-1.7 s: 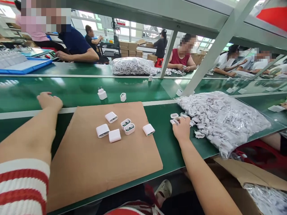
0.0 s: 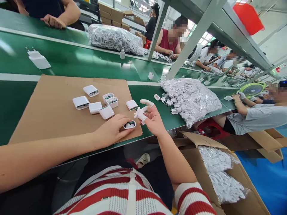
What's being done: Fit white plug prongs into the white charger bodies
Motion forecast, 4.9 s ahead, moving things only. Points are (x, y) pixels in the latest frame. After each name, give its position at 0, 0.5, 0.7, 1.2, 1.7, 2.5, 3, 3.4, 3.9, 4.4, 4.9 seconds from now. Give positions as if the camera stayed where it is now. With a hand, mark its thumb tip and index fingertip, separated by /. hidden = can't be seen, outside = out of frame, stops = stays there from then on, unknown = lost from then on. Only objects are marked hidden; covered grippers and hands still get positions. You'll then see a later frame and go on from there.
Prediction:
white charger body: (130, 125) (127, 123) (127, 123) (127, 123) (127, 122) (113, 69) (100, 62) (87, 64) stops
white plug prong cap: (139, 113) (131, 121) (130, 120) (129, 119) (129, 119) (108, 64) (98, 59) (79, 58) stops
white charger body: (151, 76) (151, 76) (151, 76) (151, 76) (151, 76) (151, 76) (151, 76) (141, 86) (126, 102) (118, 124) (123, 126)
white plug prong cap: hidden hidden hidden hidden hidden hidden (154, 94) (152, 93) (150, 94) (147, 98) (132, 110)
left hand: (132, 129)/(133, 124) (132, 128)/(131, 124) (132, 129)/(129, 127) (131, 128)/(129, 127) (131, 128)/(128, 127) (116, 76)/(110, 70) (109, 68)/(96, 64) (125, 71)/(115, 70) (132, 104)/(127, 105) (123, 132)/(124, 121) (128, 131)/(126, 124)
right hand: (138, 114)/(139, 103) (139, 122)/(131, 119) (137, 121)/(133, 124) (138, 122)/(133, 126) (137, 122)/(133, 126) (158, 100)/(156, 96) (152, 96)/(152, 92) (148, 93)/(149, 92) (152, 90)/(150, 90) (147, 98)/(146, 97) (132, 113)/(133, 108)

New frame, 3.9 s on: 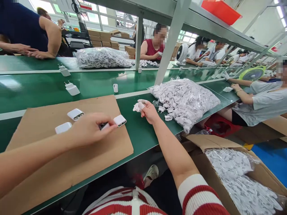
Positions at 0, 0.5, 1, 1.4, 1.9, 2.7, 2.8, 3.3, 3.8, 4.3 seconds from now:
white charger body: (104, 126) (100, 152) (101, 156) (97, 158) (97, 157) (93, 160) (94, 159) (90, 158) (92, 159) (89, 160)
white plug prong cap: (138, 107) (134, 113) (118, 130) (110, 144) (115, 135) (109, 147) stops
left hand: (116, 124)/(112, 126) (111, 156)/(113, 142) (115, 154)/(115, 145) (114, 154)/(113, 149) (114, 153)/(113, 148) (114, 155)/(110, 153) (114, 155)/(110, 153) (114, 153)/(108, 155) stops
right hand: (138, 103)/(138, 102) (133, 113)/(133, 111) (115, 135)/(117, 128) (125, 143)/(117, 145) (120, 140)/(108, 131) (119, 145)/(114, 149) (119, 146)/(114, 151) (119, 147)/(113, 151) (118, 147)/(115, 151) (120, 146)/(117, 152)

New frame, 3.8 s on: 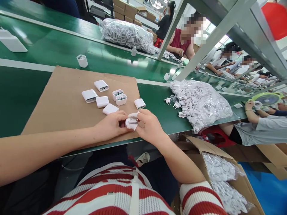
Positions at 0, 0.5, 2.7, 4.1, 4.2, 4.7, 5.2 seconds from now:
white charger body: (130, 124) (129, 123) (47, 50) stops
white plug prong cap: (132, 121) (132, 121) (42, 42) stops
white charger body: (83, 60) (83, 60) (115, 79) (131, 120) (130, 119) (133, 118) (122, 88)
white plug prong cap: hidden hidden (162, 97) (133, 116) (132, 116) (134, 115) (118, 81)
left hand: (134, 129)/(126, 128) (134, 128)/(125, 128) (106, 88)/(110, 84) (134, 123)/(131, 121) (135, 123)/(131, 121) (135, 122)/(129, 121) (123, 97)/(122, 83)
right hand: (138, 124)/(136, 126) (140, 124)/(138, 128) (158, 99)/(159, 94) (140, 121)/(138, 123) (140, 120)/(136, 122) (139, 119)/(136, 119) (163, 98)/(169, 93)

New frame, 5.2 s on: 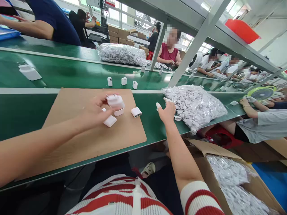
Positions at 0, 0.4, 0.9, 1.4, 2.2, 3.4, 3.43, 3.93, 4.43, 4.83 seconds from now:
white charger body: (116, 102) (87, 77) (80, 74) stops
white plug prong cap: (113, 97) (84, 73) (76, 72) (68, 72) stops
white charger body: (110, 81) (110, 81) (110, 81) (120, 80) (134, 126) (131, 127) (130, 127) (130, 126) (127, 119) (97, 81)
white plug prong cap: hidden hidden (162, 104) (163, 101) (145, 118) (132, 125) (132, 125) (131, 123) (127, 115) (95, 76)
left hand: (119, 109)/(118, 97) (93, 81)/(87, 78) (104, 81)/(93, 72) (120, 88)/(113, 77) (138, 131)/(137, 125) (137, 132)/(136, 129) (137, 132)/(135, 129) (137, 130)/(133, 130) (133, 125)/(131, 120) (104, 83)/(98, 81)
right hand: (157, 105)/(163, 100) (166, 112)/(165, 107) (158, 107)/(161, 104) (161, 104)/(159, 101) (147, 117)/(147, 114) (141, 126)/(137, 128) (141, 126)/(137, 129) (140, 125)/(138, 128) (158, 117)/(163, 110) (169, 120)/(167, 118)

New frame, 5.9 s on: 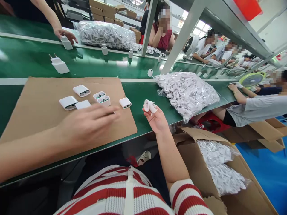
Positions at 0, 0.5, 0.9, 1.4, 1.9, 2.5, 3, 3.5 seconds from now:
white charger body: hidden (117, 122) (122, 122) (121, 122) (120, 123) (120, 122) (120, 121) (104, 87)
white plug prong cap: (148, 106) (136, 113) (121, 116) (123, 117) (120, 119) (120, 119) (120, 118) (98, 80)
left hand: (107, 120)/(118, 113) (121, 128)/(124, 115) (124, 128)/(124, 122) (123, 127)/(122, 124) (123, 128)/(122, 126) (123, 127)/(120, 127) (124, 127)/(119, 127) (105, 94)/(102, 89)
right hand: (149, 106)/(149, 104) (138, 113)/(138, 111) (126, 117)/(123, 113) (126, 118)/(121, 111) (129, 118)/(125, 121) (132, 120)/(128, 124) (130, 122)/(128, 125) (148, 98)/(155, 93)

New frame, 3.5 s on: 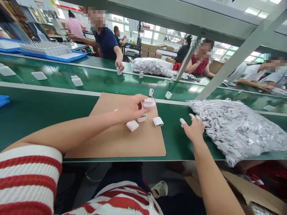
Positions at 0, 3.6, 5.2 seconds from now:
white charger body: (149, 105) (75, 78) hidden
white plug prong cap: (149, 100) (73, 76) hidden
white charger body: (39, 75) (89, 87) hidden
left hand: (148, 110)/(147, 106) (98, 87)/(88, 81) unknown
right hand: (182, 120)/(189, 116) (176, 125)/(183, 130) (175, 121)/(183, 116)

